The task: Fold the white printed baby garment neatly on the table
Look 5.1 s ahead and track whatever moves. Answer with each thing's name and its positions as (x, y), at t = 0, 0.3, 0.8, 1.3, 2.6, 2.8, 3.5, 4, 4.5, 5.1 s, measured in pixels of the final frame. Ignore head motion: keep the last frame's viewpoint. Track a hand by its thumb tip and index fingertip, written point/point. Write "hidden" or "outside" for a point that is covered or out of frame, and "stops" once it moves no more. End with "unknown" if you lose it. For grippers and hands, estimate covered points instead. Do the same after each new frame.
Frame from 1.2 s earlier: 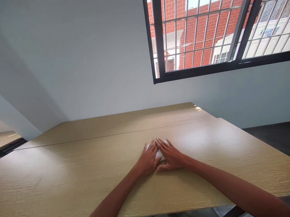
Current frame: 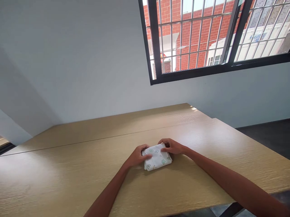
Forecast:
white printed baby pants: (157, 157) (158, 164) (159, 167) (156, 137) (179, 159) (178, 159) (159, 160) stops
left hand: (152, 156)/(152, 151) (153, 162)/(153, 155) (153, 166)/(152, 158) (144, 116)/(141, 115) (141, 137)/(144, 138) (132, 133)/(135, 130) (142, 167)/(144, 146) (141, 162)/(143, 151) (148, 161)/(151, 158) (149, 186)/(151, 182)
right hand: (161, 150)/(160, 147) (162, 158)/(162, 155) (164, 153)/(169, 154) (163, 110)/(167, 109) (179, 146)/(179, 146) (180, 153)/(176, 147) (183, 153)/(178, 146) (184, 154)/(179, 146) (181, 152)/(181, 151) (196, 165)/(187, 163)

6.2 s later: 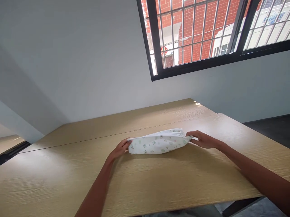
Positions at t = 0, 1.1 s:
left hand: (133, 141)/(135, 144) (136, 149)/(139, 139)
right hand: (189, 141)/(187, 142) (187, 134)/(184, 136)

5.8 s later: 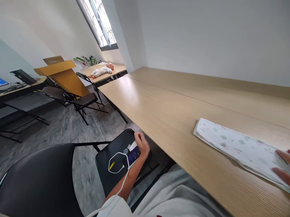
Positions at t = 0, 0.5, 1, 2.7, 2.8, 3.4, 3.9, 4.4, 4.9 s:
white printed baby pants: (245, 151) (245, 151) (266, 158) (259, 191) (278, 198) (257, 173) (279, 175) (273, 199) (265, 161)

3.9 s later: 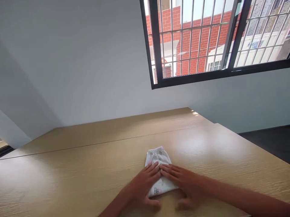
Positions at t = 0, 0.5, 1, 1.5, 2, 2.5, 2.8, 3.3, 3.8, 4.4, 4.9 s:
white printed baby pants: (160, 172) (164, 192) (158, 166) (160, 173) (165, 167) (159, 168) (160, 169) (164, 178) (164, 178) (164, 179) (166, 187)
right hand: (178, 207)/(160, 173) (182, 208)/(173, 204) (166, 159)/(164, 155) (165, 159)/(167, 160) (164, 168)/(157, 159) (167, 170)/(157, 156) (167, 169)/(161, 157) (169, 172)/(168, 163) (168, 170)/(168, 165) (167, 170)/(167, 168) (167, 181)/(169, 176)

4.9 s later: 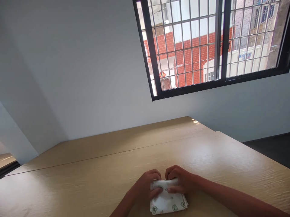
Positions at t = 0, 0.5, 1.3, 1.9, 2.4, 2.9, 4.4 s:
white printed baby pants: (168, 198) (174, 207) (168, 191) (167, 185) (168, 191) (168, 191) (147, 134)
left hand: (159, 192)/(160, 186) (167, 213)/(167, 200) (162, 202)/(162, 189) (160, 189)/(157, 179) (164, 204)/(164, 190) (161, 190)/(163, 187) (160, 152)/(154, 162)
right hand: (169, 193)/(171, 188) (180, 206)/(184, 195) (170, 182)/(169, 180) (171, 168)/(171, 169) (170, 184)/(170, 184) (172, 184)/(171, 184) (175, 129)/(174, 127)

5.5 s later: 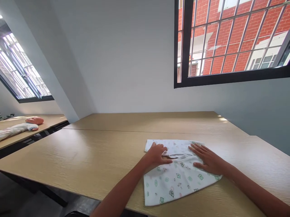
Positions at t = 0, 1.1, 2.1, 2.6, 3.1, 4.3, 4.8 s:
white printed baby pants: (179, 169) (179, 164) (181, 155) (181, 149) (182, 149) (181, 155) (182, 155)
left hand: (173, 165)/(168, 154) (175, 178)/(174, 152) (157, 168)/(168, 167) (159, 142)/(159, 143) (157, 142)/(155, 145) (153, 143)/(154, 145) (153, 147)/(153, 146)
right hand: (194, 165)/(189, 148) (195, 171)/(187, 150) (197, 158)/(194, 148) (213, 164)/(205, 160) (208, 146)/(211, 152) (204, 147)/(210, 152) (204, 146)/(208, 151)

